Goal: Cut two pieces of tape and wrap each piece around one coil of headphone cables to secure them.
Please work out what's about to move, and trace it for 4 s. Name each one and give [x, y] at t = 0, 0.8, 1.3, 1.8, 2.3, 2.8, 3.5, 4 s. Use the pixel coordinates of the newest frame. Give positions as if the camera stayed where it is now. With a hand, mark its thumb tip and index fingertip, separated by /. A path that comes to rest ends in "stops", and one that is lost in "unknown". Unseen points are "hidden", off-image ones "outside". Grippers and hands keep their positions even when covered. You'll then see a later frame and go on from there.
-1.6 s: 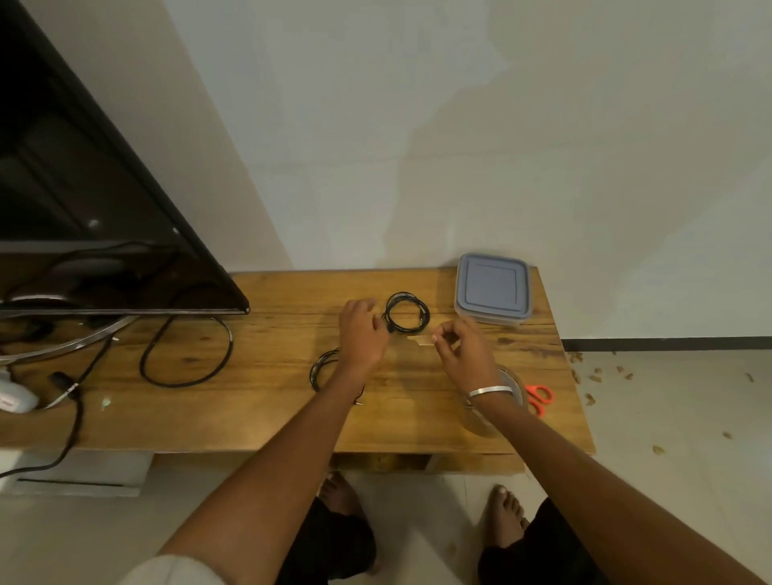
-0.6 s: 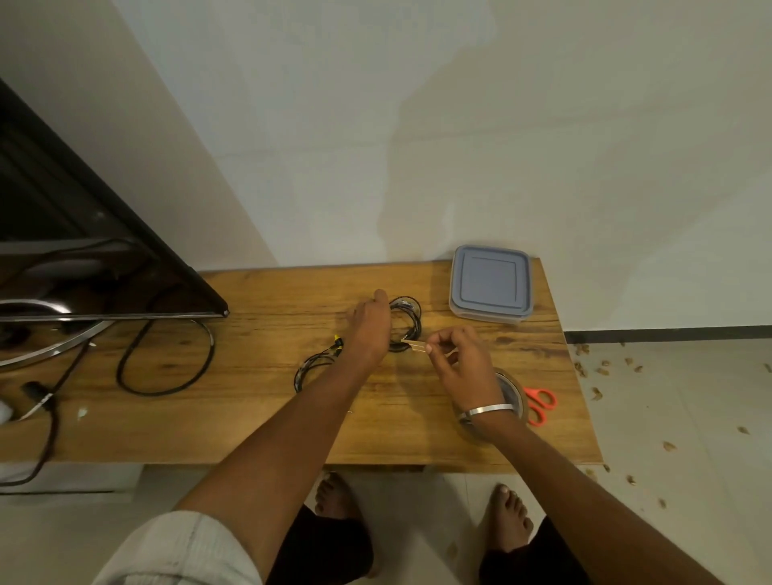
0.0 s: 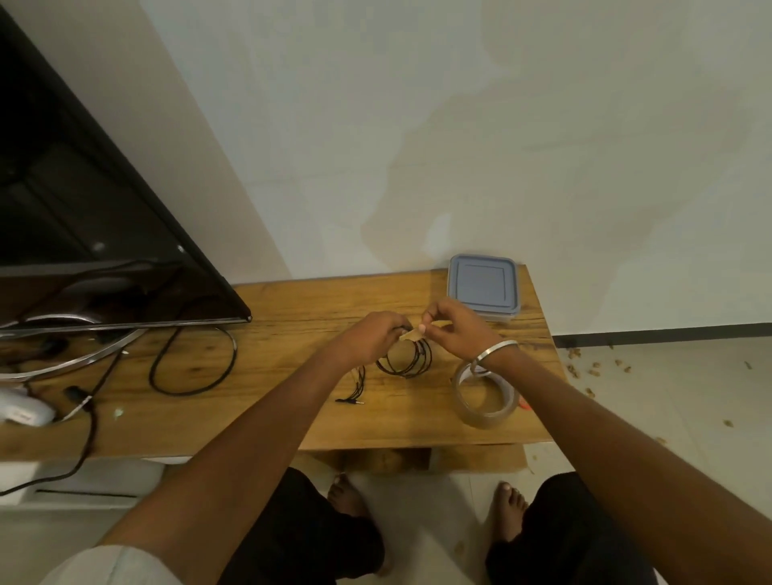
coiled black headphone cable: [404, 356] [390, 378] [387, 386] [392, 391] [399, 397] [404, 398] stops
small strip of brown tape: [413, 333] [397, 340] [392, 344] [396, 349] [405, 349] [405, 356] stops
left hand: [400, 326]/[410, 328] [391, 346]/[397, 349] [384, 349]/[387, 363] [392, 348]/[395, 362] [408, 362]/[393, 374] [396, 363]/[407, 373] [407, 360]/[407, 370] [402, 363]/[408, 346]
right hand: [418, 326]/[423, 325] [402, 333]/[408, 332] [399, 335]/[404, 337] [398, 343]/[404, 340] [402, 349]/[406, 346] [404, 350]/[409, 349] [409, 351]/[412, 351] [402, 350]/[410, 360]

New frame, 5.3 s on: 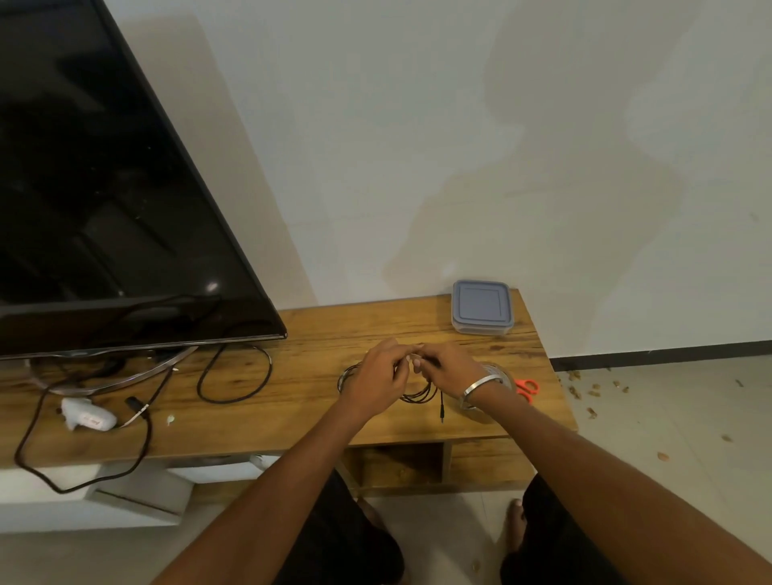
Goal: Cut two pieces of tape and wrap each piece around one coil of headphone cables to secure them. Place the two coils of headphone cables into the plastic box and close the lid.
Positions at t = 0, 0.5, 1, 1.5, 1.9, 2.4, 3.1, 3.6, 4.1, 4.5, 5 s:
coiled black headphone cable: [417, 382] [407, 371] [411, 376] [414, 391] stops
clear plastic box: [482, 312] [482, 312] [482, 312] [482, 312] [482, 312] [479, 310] [405, 338] stops
blue-grey square lid: [482, 304] [482, 304] [482, 304] [482, 304] [482, 304] [480, 301] [402, 329] [393, 330] [387, 305] [460, 321] [457, 331]
left hand: [407, 357]/[422, 347] [387, 348]/[397, 342] [393, 369]/[388, 353] [397, 381]/[396, 374] [412, 345]/[413, 337] [452, 325]/[453, 324] [379, 362]/[380, 360] [376, 371]/[380, 371] [372, 365]/[374, 366] [365, 360]/[368, 359] [347, 380]/[345, 370]
right hand: [414, 360]/[414, 369] [412, 371]/[413, 361] [429, 364]/[421, 365] [429, 382]/[428, 375] [449, 339]/[454, 328] [502, 319]/[508, 306] [426, 342]/[432, 329] [393, 376]/[386, 363] [384, 331]/[393, 327] [490, 321]/[494, 324] [476, 339]/[484, 343]

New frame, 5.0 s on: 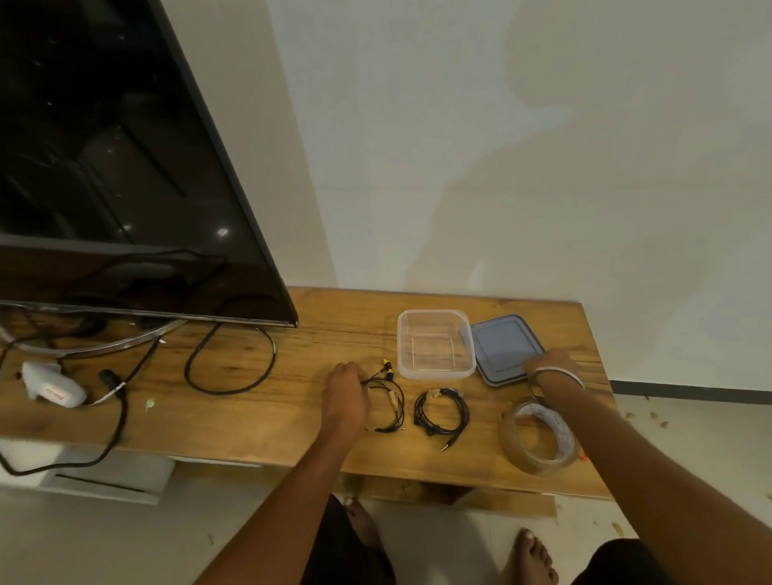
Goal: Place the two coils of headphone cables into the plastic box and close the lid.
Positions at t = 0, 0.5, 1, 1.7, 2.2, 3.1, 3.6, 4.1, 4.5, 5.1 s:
coiled black headphone cable: [442, 413] [442, 413] [436, 412] [429, 409] [482, 365] [422, 348] [420, 356] [420, 356] [420, 356] hidden
coiled black and yellow earphones: [379, 403] [378, 411] [374, 396] [415, 324] [449, 345] [433, 353] [433, 353] [433, 353] [433, 353] hidden
blue-grey square lid: [508, 350] [510, 348] [510, 348] [510, 348] [510, 348] [510, 348] [510, 348] [507, 343] [493, 298] [436, 346]
left hand: [364, 387]/[363, 374] [351, 397]/[353, 394] [345, 384]/[345, 382] [384, 319]/[392, 321] [421, 342]/[424, 348] [393, 356]/[391, 358] [395, 361]/[396, 365] [394, 362]/[393, 365] [395, 367]/[394, 368] [395, 368]/[390, 362]
right hand: [530, 363]/[537, 368] [457, 392]/[468, 373] [466, 403]/[464, 395] [451, 391]/[449, 386] [508, 351]/[505, 348] [445, 338]/[445, 336] [492, 345]/[498, 329] [488, 360]/[496, 353] [520, 319]/[527, 302] [471, 360]/[473, 346]

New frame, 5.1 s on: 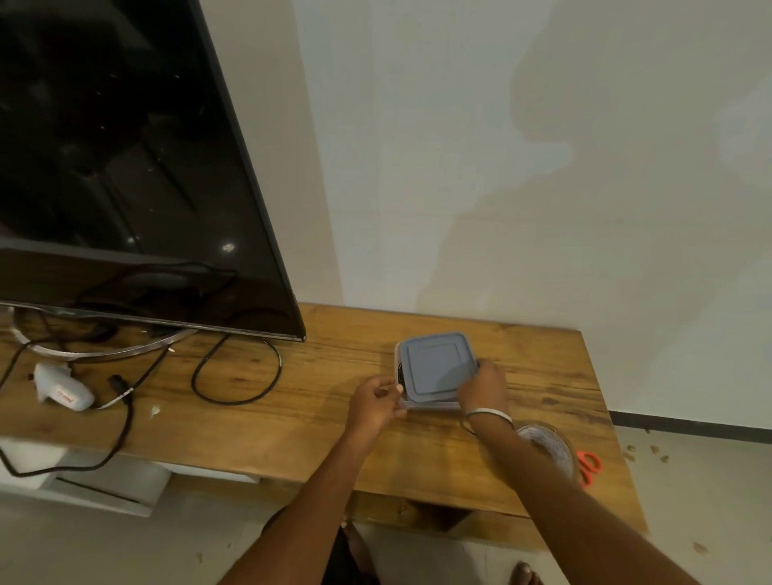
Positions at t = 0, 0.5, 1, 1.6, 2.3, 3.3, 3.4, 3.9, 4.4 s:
clear plastic box: [433, 375] [432, 380] [432, 380] [482, 363] [549, 365] stops
blue-grey square lid: [439, 367] [431, 368] [432, 372] [484, 355] [550, 355] stops
roll of brown tape: [539, 456] [539, 456] [539, 456] [539, 456] [539, 456] [458, 417] [477, 411] [547, 440] [572, 443]
orange-handled scissors: [586, 467] [586, 467] [586, 467] [586, 467] [586, 467] [586, 467] [586, 467] [489, 452] [487, 451]
left hand: [398, 387]/[393, 380] [400, 381]/[394, 380] [401, 392]/[391, 374] [454, 371]/[440, 351] [527, 397]/[511, 402] [446, 418]/[424, 402] [460, 413]/[438, 396] [488, 438]/[482, 423] [492, 440]/[481, 430]
right hand: [472, 383]/[475, 369] [469, 378]/[471, 368] [476, 374]/[472, 375] [515, 360]/[518, 343] [595, 416]/[591, 410] [506, 420]/[502, 420] [508, 405]/[504, 408] [567, 441]/[571, 439] [553, 429]/[579, 400]

